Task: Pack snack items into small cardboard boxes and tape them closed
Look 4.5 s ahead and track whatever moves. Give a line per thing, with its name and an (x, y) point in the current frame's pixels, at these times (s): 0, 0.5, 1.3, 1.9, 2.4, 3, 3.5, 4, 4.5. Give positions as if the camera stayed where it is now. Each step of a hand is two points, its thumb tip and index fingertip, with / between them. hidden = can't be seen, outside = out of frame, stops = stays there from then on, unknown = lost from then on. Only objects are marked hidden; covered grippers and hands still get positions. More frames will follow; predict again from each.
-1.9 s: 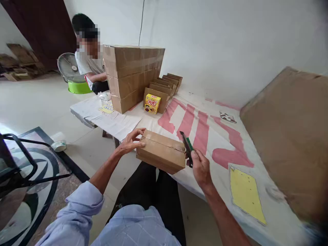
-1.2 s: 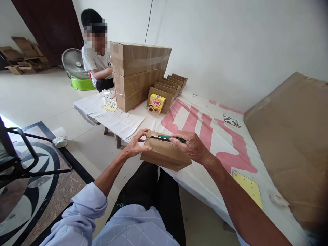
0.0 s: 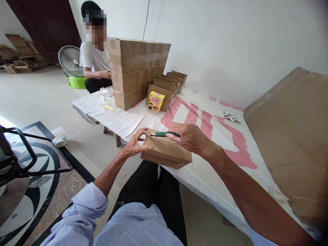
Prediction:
small brown cardboard box: (166, 150) (166, 149) (166, 148) (167, 147) (168, 150) (167, 153) (170, 156) (167, 161) (166, 160)
green utility knife: (167, 134) (167, 135) (193, 153) (206, 162) (227, 180) stops
left hand: (152, 148)/(148, 138) (152, 148)/(148, 138) (151, 149)/(150, 135) (151, 153)/(152, 130) (154, 157)/(156, 139) (152, 161)/(154, 145) (150, 165)/(152, 149) (147, 172)/(152, 155) (148, 171)/(152, 154)

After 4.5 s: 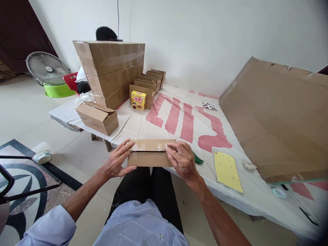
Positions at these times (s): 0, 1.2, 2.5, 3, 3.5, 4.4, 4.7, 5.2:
small brown cardboard box: (151, 153) (152, 145) (150, 146) (155, 145) (168, 140) (166, 138) (165, 134) (175, 117)
blue snack packet: hidden (155, 147) (148, 150) (149, 142) (153, 141) (158, 140) (168, 121) (190, 138)
left hand: (136, 167)/(136, 150) (136, 137)/(140, 128) (130, 149)/(134, 129) (141, 157)/(138, 131) (148, 150)/(146, 125) (149, 152)/(146, 126) (147, 144)/(145, 123) (160, 129)/(155, 112)
right hand: (170, 150)/(163, 148) (166, 151)/(164, 152) (153, 152)/(158, 148) (162, 136)/(160, 139) unknown

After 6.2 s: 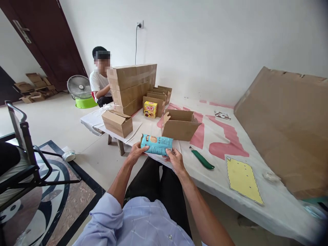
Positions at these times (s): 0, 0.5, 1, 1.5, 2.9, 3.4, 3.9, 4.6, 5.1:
small brown cardboard box: (180, 126) (180, 126) (180, 126) (180, 126) hidden hidden (153, 106) stops
blue snack packet: (156, 145) (154, 143) (159, 122) (156, 147) (156, 145) (152, 131) (149, 123) (148, 120) (153, 115)
left hand: (150, 146)/(148, 144) (147, 144)/(146, 143) (148, 125)/(147, 121) (151, 149)/(147, 147) (149, 145)/(148, 142) (146, 132)/(144, 129) (143, 123)/(138, 116) (153, 126)/(145, 116) (158, 119)/(150, 111)
right hand: (165, 148)/(166, 148) (161, 145)/(164, 147) (171, 127)/(173, 125) (164, 151)/(167, 151) unknown

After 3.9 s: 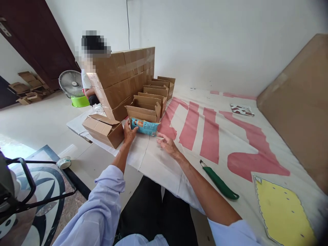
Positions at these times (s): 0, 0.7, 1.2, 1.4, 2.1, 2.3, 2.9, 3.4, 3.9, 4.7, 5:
blue snack packet: (145, 127) (143, 124) (150, 116) stops
left hand: (137, 128)/(131, 119) (150, 130)/(140, 119) (157, 121)/(147, 111) (158, 119)/(149, 109) (157, 152)/(158, 145) (158, 167)/(160, 161) (161, 176)/(162, 174) (161, 176)/(162, 174) (160, 176)/(161, 173) (160, 169)/(157, 163) (160, 165)/(157, 160)
right hand: (156, 139)/(156, 135) (160, 160)/(158, 153) (160, 161)/(157, 154) (159, 162)/(157, 154) (214, 196)/(215, 184) (213, 196)/(215, 184) (213, 197)/(214, 185) (214, 198)/(216, 186) (214, 198)/(217, 187) (182, 183)/(182, 178) (183, 189)/(183, 184)

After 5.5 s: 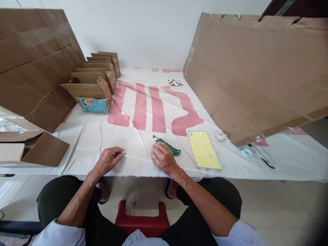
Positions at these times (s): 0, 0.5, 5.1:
left hand: (121, 154)/(122, 153) (118, 154)/(120, 153) outside
right hand: (150, 154)/(146, 151) (154, 146)/(151, 142) unknown

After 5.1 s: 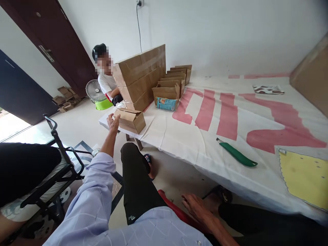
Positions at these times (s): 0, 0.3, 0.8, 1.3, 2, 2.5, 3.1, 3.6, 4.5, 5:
green utility knife: (236, 154) (236, 154) (236, 154) (232, 151) (218, 131) (194, 125) (229, 151) (223, 159) stops
small brown cardboard box: (131, 120) (132, 121) (165, 130) (173, 134) (182, 142) (181, 142) (181, 143) (183, 143) (179, 143) (181, 141)
left hand: (120, 115)/(115, 114) (122, 114)/(118, 114) (150, 130)/(146, 124) (160, 139)/(153, 129) (165, 145)/(163, 132) (165, 144)/(164, 135) (166, 144)/(164, 133) (166, 144)/(164, 133) (166, 144)/(165, 133) (166, 144)/(163, 127)

